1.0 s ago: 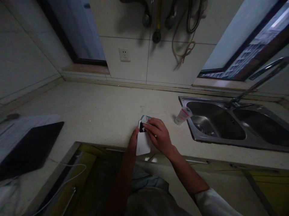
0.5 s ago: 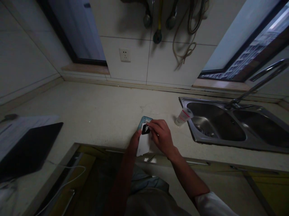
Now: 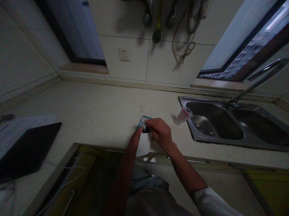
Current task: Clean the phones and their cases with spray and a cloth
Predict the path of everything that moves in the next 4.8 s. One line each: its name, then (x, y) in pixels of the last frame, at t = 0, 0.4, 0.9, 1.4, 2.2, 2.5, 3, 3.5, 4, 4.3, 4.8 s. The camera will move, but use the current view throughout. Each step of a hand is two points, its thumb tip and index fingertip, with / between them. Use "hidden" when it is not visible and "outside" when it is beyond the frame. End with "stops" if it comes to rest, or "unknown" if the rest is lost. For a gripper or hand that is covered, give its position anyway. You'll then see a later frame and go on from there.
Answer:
white smartphone: (144, 140) (128, 131) (124, 125) stops
teal phone case: (142, 122) (142, 122) (142, 122) (142, 122) (146, 128) (146, 128) (152, 128) (152, 123) (151, 126) (153, 129) (154, 131)
small grey cloth: (144, 125) (155, 130) (153, 123) (153, 122) (155, 123) (156, 121) (151, 118) (147, 130) (156, 136) (152, 125) (151, 120)
left hand: (141, 127)/(149, 129) (127, 118)/(131, 116) (134, 121)/(129, 114) (135, 121)/(129, 115) (144, 128)/(139, 124) (138, 125)/(138, 126) (147, 125)/(144, 123) (145, 125)/(144, 121) (147, 125)/(145, 124) (147, 127)/(146, 124) (149, 129)/(148, 126)
right hand: (149, 126)/(143, 121) (157, 125)/(155, 123) (156, 119)/(154, 118) (157, 118)/(155, 119) (159, 120)/(158, 120) (160, 119)/(159, 118) (155, 119)/(150, 114) (152, 137)/(144, 133) (161, 140)/(156, 137) (160, 129)/(154, 126) (155, 125)/(149, 118)

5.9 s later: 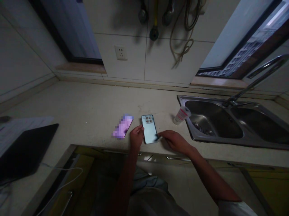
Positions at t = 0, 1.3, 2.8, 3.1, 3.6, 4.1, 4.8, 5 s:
white smartphone: (123, 127) (123, 126) (145, 132) (149, 132) (149, 132) (154, 132) (145, 131) (147, 129)
small grey cloth: (158, 137) (160, 132) (164, 124) stops
left hand: (145, 127)/(143, 125) (129, 126)/(119, 118) (150, 131)/(142, 122) (155, 132)/(146, 124) (153, 130)/(146, 123) (149, 126)/(147, 122) (140, 124)/(138, 125) (143, 125)/(141, 124)
right hand: (166, 138)/(157, 135) (160, 131)/(157, 131) (160, 137)/(159, 128) (155, 135)/(155, 129) (153, 126)/(155, 128) (156, 125)/(153, 125) (148, 141)/(148, 135) (151, 137)/(151, 136)

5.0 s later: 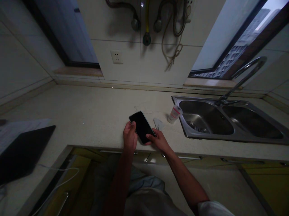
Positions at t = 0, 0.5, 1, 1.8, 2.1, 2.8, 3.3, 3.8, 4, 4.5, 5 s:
white smartphone: (142, 128) (144, 126) (142, 129) (142, 131) (142, 130) (142, 130) (142, 130) (142, 130) (142, 130) (142, 131) (136, 127)
teal phone case: (143, 128) (144, 127) (141, 131) (142, 131) (143, 131) (143, 131) (143, 131) (143, 131) (143, 131) (142, 132) (137, 127)
clear spray bottle with pink label: (175, 114) (175, 114) (175, 114) (175, 114) (175, 114) (175, 114) (170, 120) (176, 114) (176, 111) stops
left hand: (137, 123)/(136, 123) (145, 130)/(143, 128) (140, 130)/(140, 132) (139, 131)/(136, 129) (135, 131)/(132, 128) (145, 126)/(135, 118) (142, 126)/(136, 120) (149, 129)/(137, 118) (148, 129)/(137, 118) (147, 130)/(136, 119) (140, 123)/(131, 117)
right hand: (146, 135)/(146, 134) (147, 134)/(147, 133) (145, 135)/(148, 137) (146, 136)/(149, 137) (159, 132)/(158, 133) (169, 118)/(173, 111) (171, 116)/(167, 119) (172, 116)/(175, 111) (173, 114)/(173, 112) (161, 131)/(163, 125) (141, 138)/(139, 135)

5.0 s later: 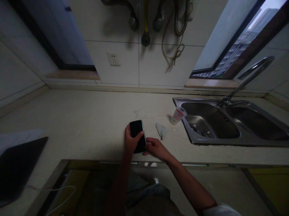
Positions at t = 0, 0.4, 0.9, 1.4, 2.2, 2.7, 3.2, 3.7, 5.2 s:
left hand: (142, 132)/(131, 124) (139, 131)/(138, 131) (133, 128)/(134, 128) stops

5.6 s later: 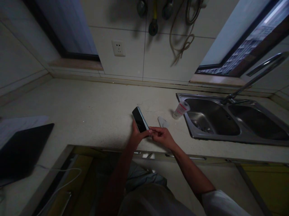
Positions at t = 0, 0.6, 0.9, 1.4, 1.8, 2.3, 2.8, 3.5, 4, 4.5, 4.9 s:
white smartphone: (140, 121) (139, 124) (138, 123) (139, 124) (141, 124) (137, 129) (136, 128) (145, 128) (147, 131) (146, 132) (142, 128)
teal phone case: (142, 120) (141, 122) (138, 122) (139, 122) (154, 119) (148, 128) (145, 129) stops
small grey cloth: (163, 122) (163, 122) (163, 122) (163, 122) (163, 122) (163, 122) (161, 122) (158, 118) (154, 115) (139, 121) (138, 138)
left hand: (149, 132)/(137, 118) (148, 132)/(138, 119) (147, 132)/(143, 124) (145, 133)/(146, 124) (144, 132)/(147, 123) (137, 125)/(140, 125) (133, 123)/(139, 122) (137, 121)/(148, 121) (139, 123)/(150, 123) (135, 123)/(147, 120) (127, 124)/(144, 121)
right hand: (151, 137)/(147, 129) (150, 135)/(145, 127) (148, 134)/(144, 127) (149, 132)/(146, 127) (167, 117)/(165, 113) (153, 131)/(153, 125) (160, 125)/(162, 119) (162, 119)/(158, 112) (157, 116)/(153, 116) (140, 136)/(138, 121) (144, 156)/(137, 141)

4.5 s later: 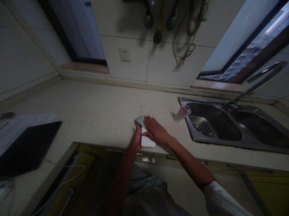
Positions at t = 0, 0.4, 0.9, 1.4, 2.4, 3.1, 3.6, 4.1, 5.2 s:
white smartphone: (148, 133) (144, 128) (144, 130) (144, 128) (141, 129) (144, 131) (146, 132) (143, 131) (146, 133)
small grey cloth: (142, 121) (140, 138) (147, 116) (140, 137) (145, 138) (143, 120) (133, 127) (135, 132) (150, 117)
left hand: (138, 124)/(149, 122) (130, 124)/(146, 122) (139, 126)/(147, 122) (139, 126)/(147, 124) (134, 125)/(143, 122) (137, 126)/(147, 124) (140, 128)/(146, 124) (132, 127)/(144, 126) (146, 130)/(147, 128)
right hand: (143, 136)/(141, 122) (145, 156)/(140, 140) (142, 134)/(144, 118) (141, 154)/(139, 138) (154, 142)/(148, 140) (148, 118)/(145, 117) (134, 126)/(133, 126) (141, 131)/(138, 130) (156, 119)/(154, 119)

